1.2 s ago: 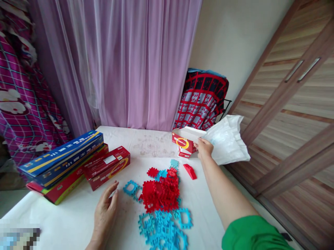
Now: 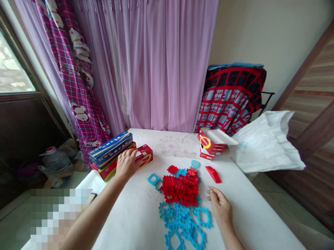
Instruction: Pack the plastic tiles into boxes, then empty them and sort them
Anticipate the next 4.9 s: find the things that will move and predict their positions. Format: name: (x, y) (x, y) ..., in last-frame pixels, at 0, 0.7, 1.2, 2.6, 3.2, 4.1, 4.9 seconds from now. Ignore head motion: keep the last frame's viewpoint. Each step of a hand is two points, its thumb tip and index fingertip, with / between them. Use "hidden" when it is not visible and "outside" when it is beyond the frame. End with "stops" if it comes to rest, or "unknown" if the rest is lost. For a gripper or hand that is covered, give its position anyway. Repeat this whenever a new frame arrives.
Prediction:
red cardboard box with white label: (141, 156) (139, 158) (146, 170) (143, 181) (139, 178) (134, 189) (135, 188)
left hand: (141, 160)/(140, 152) (145, 152)/(143, 147) (146, 176)/(146, 155) (136, 196)/(140, 186) (128, 190)/(130, 192) (107, 209)/(108, 197) (118, 201)/(117, 179)
right hand: (211, 189)/(209, 188) (208, 189)/(203, 186) (209, 190)/(202, 187) (157, 191)/(147, 188) (160, 161)/(155, 155) (157, 186)/(154, 179) (153, 189)/(146, 180)

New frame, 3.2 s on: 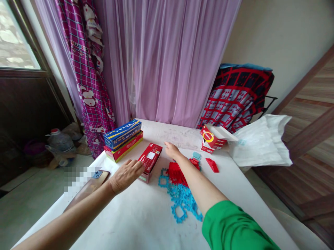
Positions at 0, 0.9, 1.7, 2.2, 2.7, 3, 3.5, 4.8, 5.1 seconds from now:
red cardboard box with white label: (149, 160) (144, 169) (145, 170) (144, 169) (145, 169) (145, 169) (145, 171) (146, 177) (146, 178)
left hand: (142, 169)/(142, 171) (125, 181)/(123, 173) (131, 177)/(130, 160) (134, 173)/(131, 166) (134, 172)/(131, 165) (134, 170)/(132, 164) (133, 170)/(133, 167) (132, 179)/(136, 174) (133, 179)/(136, 172)
right hand: (167, 149)/(162, 144) (165, 169)/(162, 163) (162, 171)/(155, 163) (161, 172)/(158, 165) (161, 166)/(158, 164) (161, 165)/(159, 165) (161, 167)/(160, 168) (164, 184)/(158, 165) (164, 180)/(158, 166)

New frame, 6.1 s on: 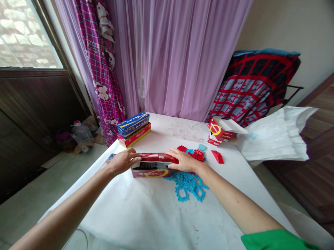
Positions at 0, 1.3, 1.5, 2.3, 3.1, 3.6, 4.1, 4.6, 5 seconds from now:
red cardboard box with white label: (152, 165) (152, 162) (152, 164) (152, 162) (152, 161) (154, 163) (153, 160) (153, 163) (158, 150)
bunch of gray plastic tiles: (151, 166) (151, 166) (151, 166) (151, 166) (150, 161) (152, 161) (152, 160) (152, 160) (158, 150)
left hand: (141, 157)/(141, 158) (140, 155)/(134, 147) (137, 160)/(134, 155) (132, 157)/(133, 152) (136, 165)/(134, 164) (134, 164)/(137, 154) (135, 163)/(139, 151) (136, 163)/(138, 157) (144, 148)/(142, 147)
right hand: (169, 167)/(165, 154) (165, 142)/(166, 145) (165, 145)/(167, 148) (167, 148)/(169, 147) (170, 157)/(172, 162) (177, 158)/(173, 154) (176, 158)/(167, 146) (171, 156)/(167, 153) (177, 143)/(172, 139)

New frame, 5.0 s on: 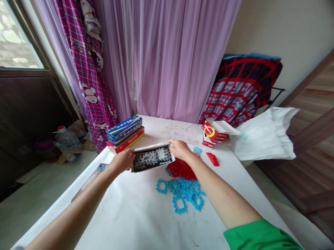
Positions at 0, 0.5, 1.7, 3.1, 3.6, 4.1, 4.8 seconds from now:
red cardboard box with white label: (152, 158) (176, 148) (173, 147) (186, 127) stops
bunch of gray plastic tiles: (152, 158) (180, 157) (178, 155) (178, 155) (178, 155) (164, 191) (171, 175)
bunch of red plastic tiles: (182, 169) (182, 169) (182, 169) (182, 169) (182, 169) (182, 169) (179, 155)
left hand: (136, 156)/(134, 154) (159, 152)/(161, 145) (154, 153)/(155, 144) (142, 157)/(141, 152) (143, 175)/(143, 166) (161, 234)/(156, 192) (167, 196)/(164, 170)
right hand: (172, 148)/(167, 144) (196, 152)/(193, 148) (192, 152)/(192, 150) (192, 132)/(197, 131) (191, 144)/(189, 144) (185, 178)/(191, 167) (182, 152)/(184, 149)

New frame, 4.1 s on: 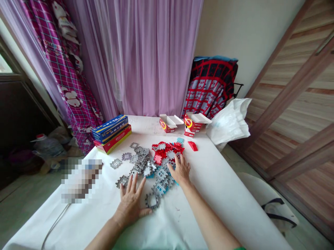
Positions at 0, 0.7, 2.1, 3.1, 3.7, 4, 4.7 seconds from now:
long blue cardboard box: (110, 128) (110, 128) (131, 132) (161, 159) stops
bunch of gray plastic tiles: (146, 170) (154, 161) (156, 173) stops
bunch of red plastic tiles: (167, 151) (162, 147) (157, 140) stops
left hand: (150, 210)/(144, 178) (154, 181)/(150, 160) (117, 146)/(111, 135) (143, 165)/(146, 154) (145, 163)/(142, 147) (145, 159)/(140, 149) (139, 163)/(139, 150)
right hand: (169, 164)/(173, 154) (166, 144)/(168, 141) (177, 143)/(175, 140) (177, 162)/(172, 151) (171, 146)/(174, 152) (171, 151)/(169, 150) (179, 158)/(177, 150)

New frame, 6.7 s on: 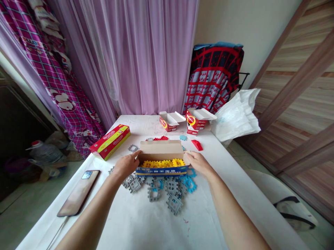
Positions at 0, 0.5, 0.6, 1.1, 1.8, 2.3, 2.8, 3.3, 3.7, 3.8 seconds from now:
long blue cardboard box: (162, 161) (162, 164) (161, 165) (158, 143) (161, 139) (163, 142) (168, 111) (168, 115) stops
bunch of yellow plastic tiles: (163, 164) (163, 165) (162, 165) (158, 145) (158, 161) stops
left hand: (136, 160)/(140, 151) (136, 162)/(138, 158) (136, 162)/(138, 158) (133, 147)/(134, 142) (137, 154)/(136, 147) (139, 146)/(138, 138) (120, 156)/(116, 149) (104, 152)/(102, 150) (105, 151)/(105, 153) (106, 148)/(106, 150)
right hand: (184, 155)/(182, 155) (185, 156)/(181, 152) (183, 157)/(179, 151) (180, 141)/(177, 136) (183, 148)/(183, 140) (187, 139)/(183, 137) (181, 114)/(180, 119) (179, 121)/(178, 123) (166, 135)/(165, 137) (166, 137)/(165, 140)

